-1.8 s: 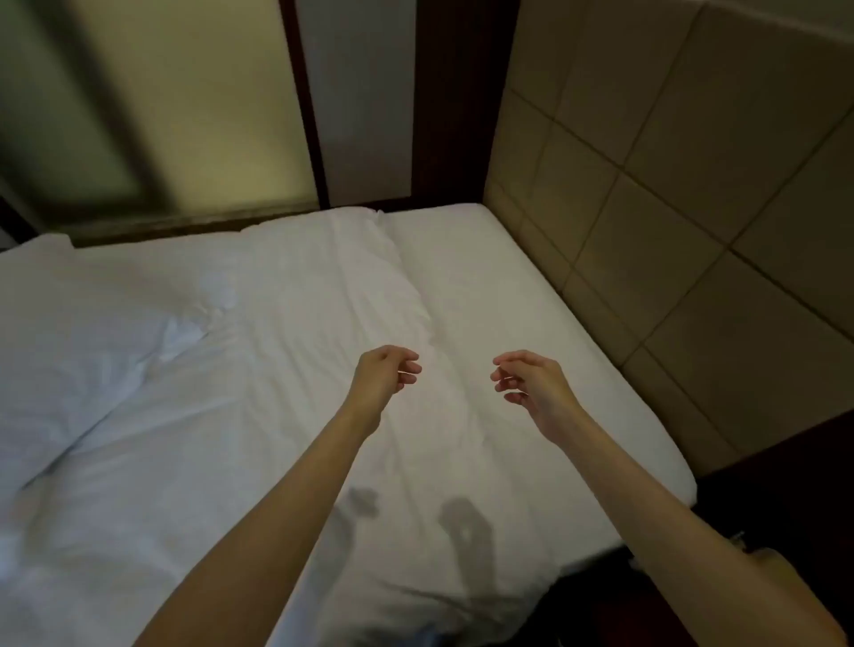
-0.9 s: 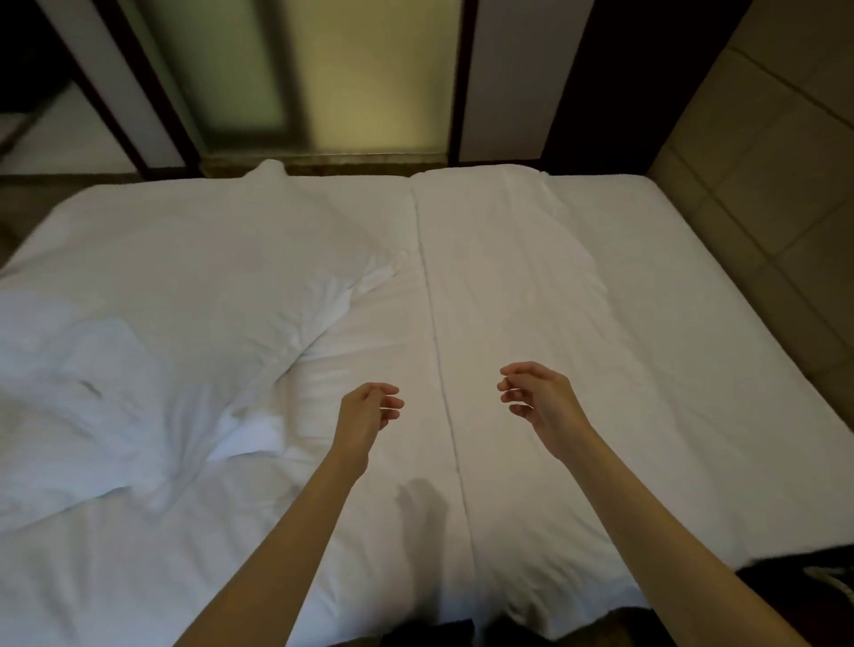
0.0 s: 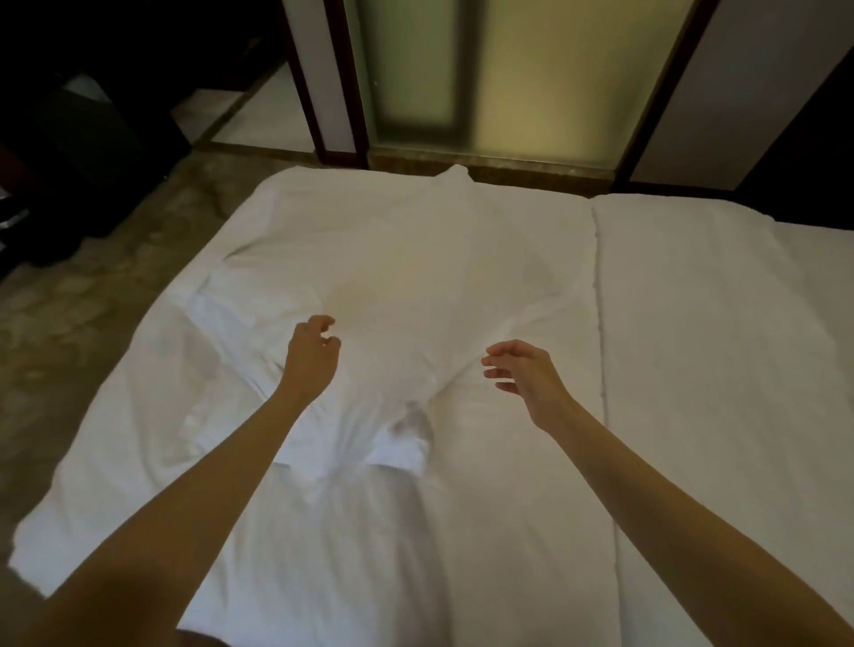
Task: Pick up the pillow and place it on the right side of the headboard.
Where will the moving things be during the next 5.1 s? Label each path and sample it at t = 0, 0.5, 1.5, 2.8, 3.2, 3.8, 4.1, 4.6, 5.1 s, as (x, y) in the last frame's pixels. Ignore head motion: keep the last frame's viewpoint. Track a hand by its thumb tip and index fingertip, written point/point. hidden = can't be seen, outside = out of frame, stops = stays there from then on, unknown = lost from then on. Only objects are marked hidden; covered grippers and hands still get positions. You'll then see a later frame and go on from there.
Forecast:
white pillow: (380, 300) (380, 300) (432, 318) (551, 443) (549, 443) (582, 471) (631, 503) outside outside
left hand: (330, 338)/(333, 323) (297, 240)/(286, 225) (384, 298)/(375, 293) (512, 381)/(482, 370) (508, 349)/(507, 363) (543, 381)/(554, 402) (602, 399)/(592, 425) outside outside
right hand: (487, 364)/(488, 354) (404, 291)/(432, 281) (484, 351)/(500, 328) (636, 460)/(682, 477) (619, 457)/(648, 480) (724, 492)/(683, 514) outside/(847, 554) outside outside

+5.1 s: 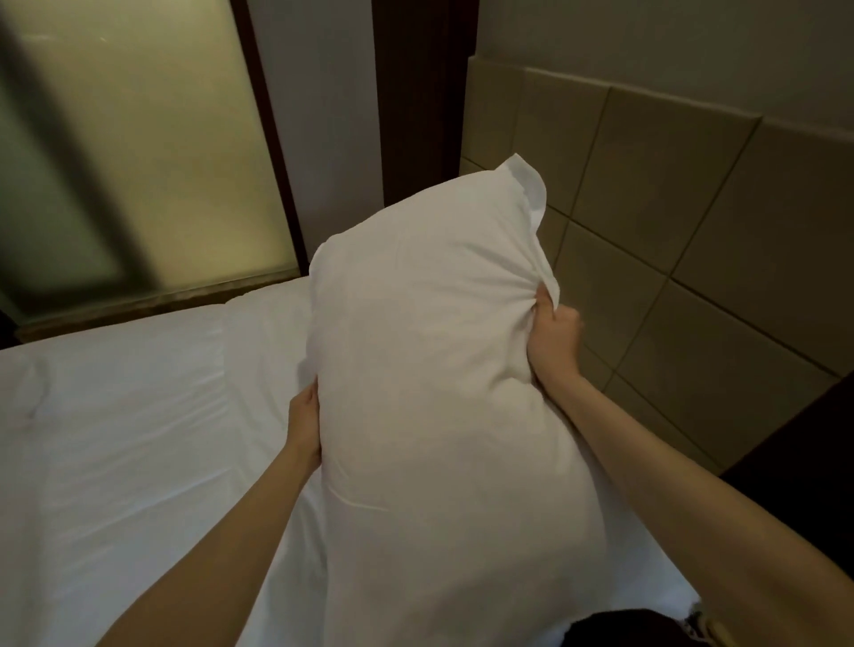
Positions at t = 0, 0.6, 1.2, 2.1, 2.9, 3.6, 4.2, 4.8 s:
white pillow: (434, 387) (459, 360) (468, 337) (472, 306) (476, 270) (470, 293) (478, 284) (468, 265)
left hand: (331, 388)/(339, 400) (361, 336)/(371, 341) (402, 294)/(408, 299) (434, 267)/(437, 269) (417, 250)/(427, 248) (428, 251)/(438, 254) (455, 258)/(464, 262) (457, 267)/(471, 267)
right hand: (543, 286)/(539, 328) (510, 219)/(512, 251) (513, 192)/(519, 213) (506, 256)/(530, 252) (511, 183)/(507, 183) (527, 228)/(532, 238) (546, 218)/(550, 229) (555, 256)/(552, 260)

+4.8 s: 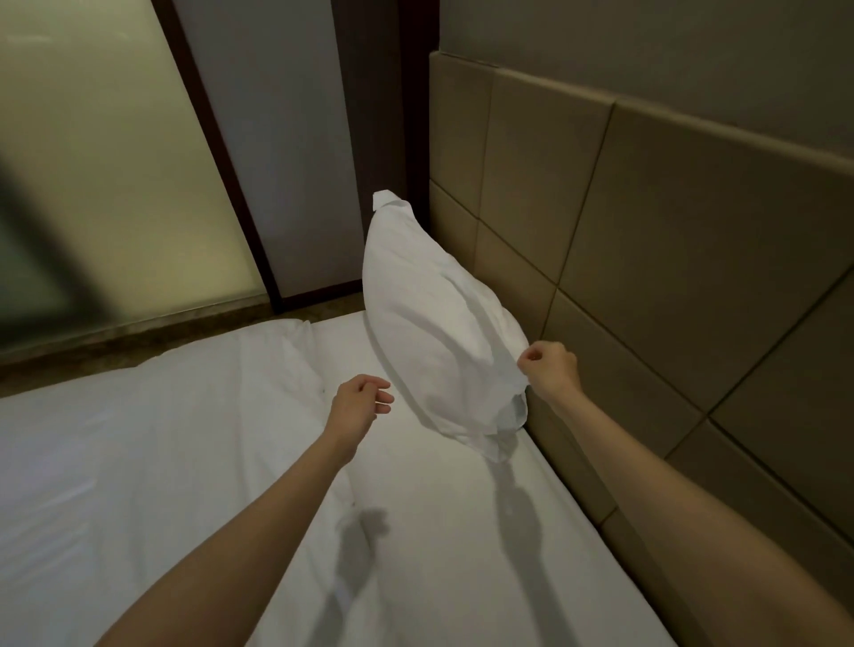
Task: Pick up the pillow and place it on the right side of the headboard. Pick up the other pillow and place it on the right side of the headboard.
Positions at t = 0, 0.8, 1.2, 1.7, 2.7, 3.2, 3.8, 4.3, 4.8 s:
left hand: (367, 389)/(390, 388) (131, 607)/(176, 610) outside outside outside outside outside outside outside
right hand: (526, 362)/(521, 367) (376, 624)/(360, 643) outside outside outside outside outside outside outside

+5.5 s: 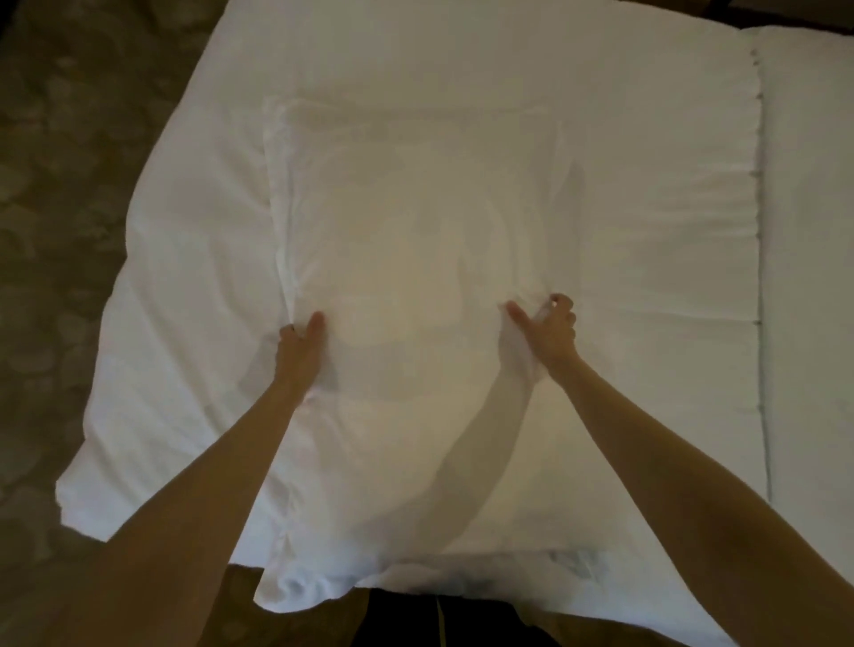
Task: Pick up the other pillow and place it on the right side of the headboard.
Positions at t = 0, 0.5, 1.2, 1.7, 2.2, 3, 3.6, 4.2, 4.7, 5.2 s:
white pillow: (420, 327) (426, 339) (714, 388) outside outside outside outside outside outside outside
left hand: (319, 314)/(298, 330) (356, 269)/(334, 285) (717, 236)/(650, 217) outside outside outside outside outside outside outside
right hand: (505, 304)/(548, 302) (505, 274)/(523, 278) outside outside outside outside outside outside outside outside

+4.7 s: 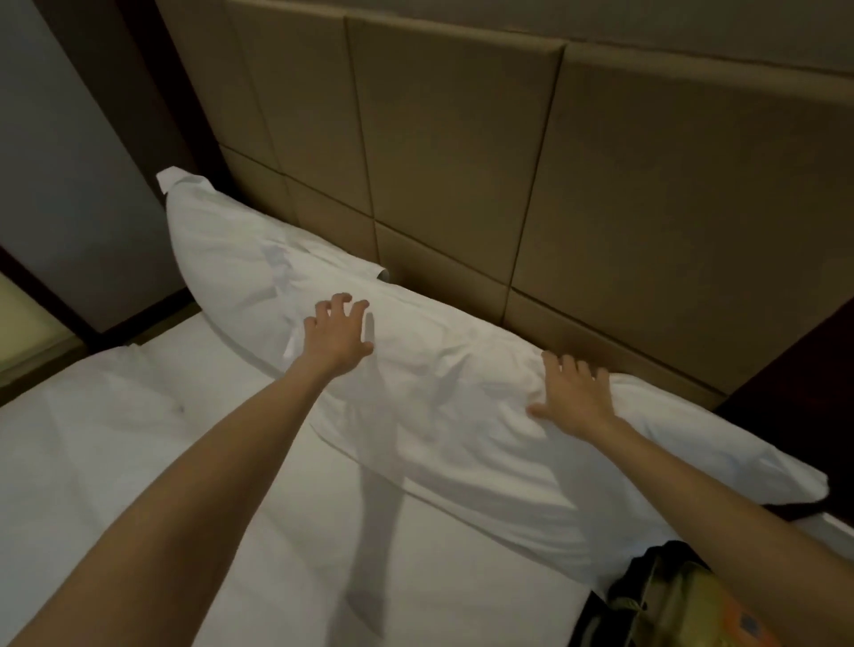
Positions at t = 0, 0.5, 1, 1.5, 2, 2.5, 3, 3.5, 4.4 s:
white pillow: (487, 420) (493, 415) (503, 431) (515, 388) (506, 397) (507, 411) (483, 404) (478, 395) (491, 410)
left hand: (373, 341)/(363, 300) (380, 325)/(390, 302) (419, 336)/(423, 320) (430, 271)/(427, 262) (437, 306)/(434, 293) (363, 322)/(384, 321) (276, 391)/(299, 386) (302, 382)/(324, 381) (328, 390)/(349, 390)
right hand: (525, 406)/(546, 356) (528, 360)/(542, 355) (567, 396)/(588, 404) (616, 334)/(625, 336) (584, 370)/(592, 366) (539, 329)/(527, 319) (443, 380)/(440, 313) (451, 318)/(428, 306) (471, 338)/(461, 324)

